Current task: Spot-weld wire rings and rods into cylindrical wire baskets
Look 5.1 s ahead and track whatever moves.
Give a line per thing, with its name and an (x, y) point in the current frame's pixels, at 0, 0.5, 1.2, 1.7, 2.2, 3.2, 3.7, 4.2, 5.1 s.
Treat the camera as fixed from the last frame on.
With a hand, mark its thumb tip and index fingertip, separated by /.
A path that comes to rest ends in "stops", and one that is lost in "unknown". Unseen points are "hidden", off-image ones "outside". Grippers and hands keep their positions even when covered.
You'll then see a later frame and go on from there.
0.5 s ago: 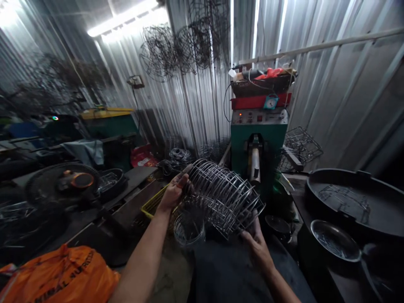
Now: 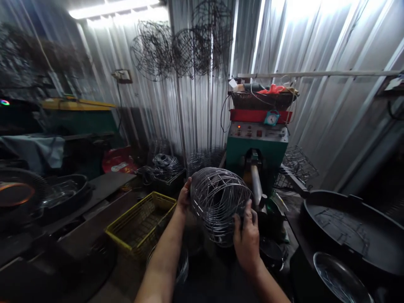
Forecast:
stack of round wire basket frames: (219, 203) (216, 185) stops
single round wire basket frame: hidden hidden (210, 202) (212, 273) (249, 280) outside (242, 302) (234, 295) (220, 272)
bent wire rod piece: hidden hidden hidden hidden hidden hidden hidden (290, 261) (253, 276)
right hand: (237, 217)/(250, 199) (223, 192)/(230, 182) (222, 200)/(222, 192) (244, 264)/(245, 241) (274, 283)/(266, 273) unknown

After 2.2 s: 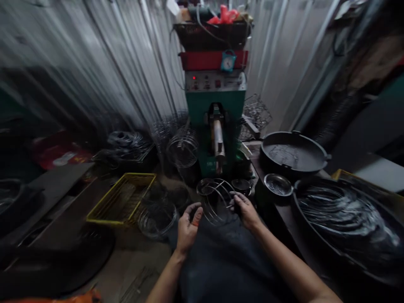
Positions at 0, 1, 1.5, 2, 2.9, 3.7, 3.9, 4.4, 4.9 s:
single round wire basket frame: (216, 201) (226, 216) (213, 214) (207, 212) (196, 204) (211, 189) (208, 185) (211, 186) (212, 182)
bent wire rod piece: hidden hidden hidden (243, 181) (221, 199) (233, 183) (232, 183) (229, 178) (228, 175)
left hand: (202, 209)/(199, 201) (229, 213)/(222, 205) (217, 209)/(214, 202) (196, 199)/(210, 195) (205, 205)/(203, 194) (218, 191)/(210, 179) (221, 191)/(213, 179) (217, 188)/(212, 177) (218, 185)/(212, 175)

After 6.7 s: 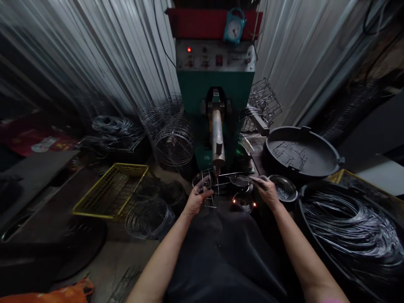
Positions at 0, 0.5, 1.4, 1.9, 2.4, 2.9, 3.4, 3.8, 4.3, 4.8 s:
bent wire rod piece: (234, 178) (228, 177) (229, 181) (226, 178) (226, 179) (225, 179) (226, 179) (226, 179) (229, 177) (229, 177)
left hand: (213, 191)/(209, 177) (212, 189)/(207, 176) (216, 194)/(209, 180) (214, 188)/(208, 176) (214, 185)/(207, 174) (213, 183)/(208, 173) (213, 183)/(208, 173) (212, 182)/(208, 173) (215, 188)/(211, 180) (215, 191)/(211, 184)
right hand: (252, 182)/(248, 177) (234, 184)/(232, 182) (232, 183)/(231, 182) (228, 178)/(226, 178) (228, 174)/(226, 174) (227, 173)/(226, 174) (227, 173)/(226, 174) (227, 174)/(227, 174) (233, 169)/(233, 171) (234, 172)/(234, 174)

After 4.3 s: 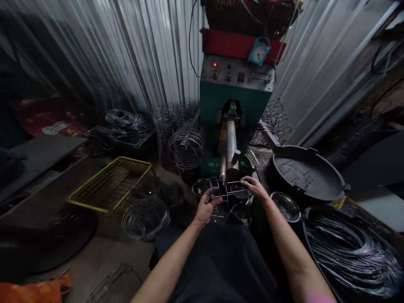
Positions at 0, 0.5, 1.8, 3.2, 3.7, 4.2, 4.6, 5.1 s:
single round wire basket frame: (216, 199) (216, 201) (212, 247) (209, 232) (215, 204) (218, 194) stops
bent wire rod piece: (236, 188) (236, 188) (238, 216) (236, 215) (239, 192) (240, 181) stops
left hand: (222, 197)/(218, 188) (222, 200)/(218, 192) (187, 230)/(200, 237) (213, 235)/(209, 228) (221, 207)/(217, 206) (225, 194)/(221, 194) stops
right hand: (241, 180)/(240, 182) (242, 183)/(241, 185) (246, 210)/(249, 211) (231, 212)/(231, 211) (236, 188)/(236, 189) (237, 177)/(238, 179) stops

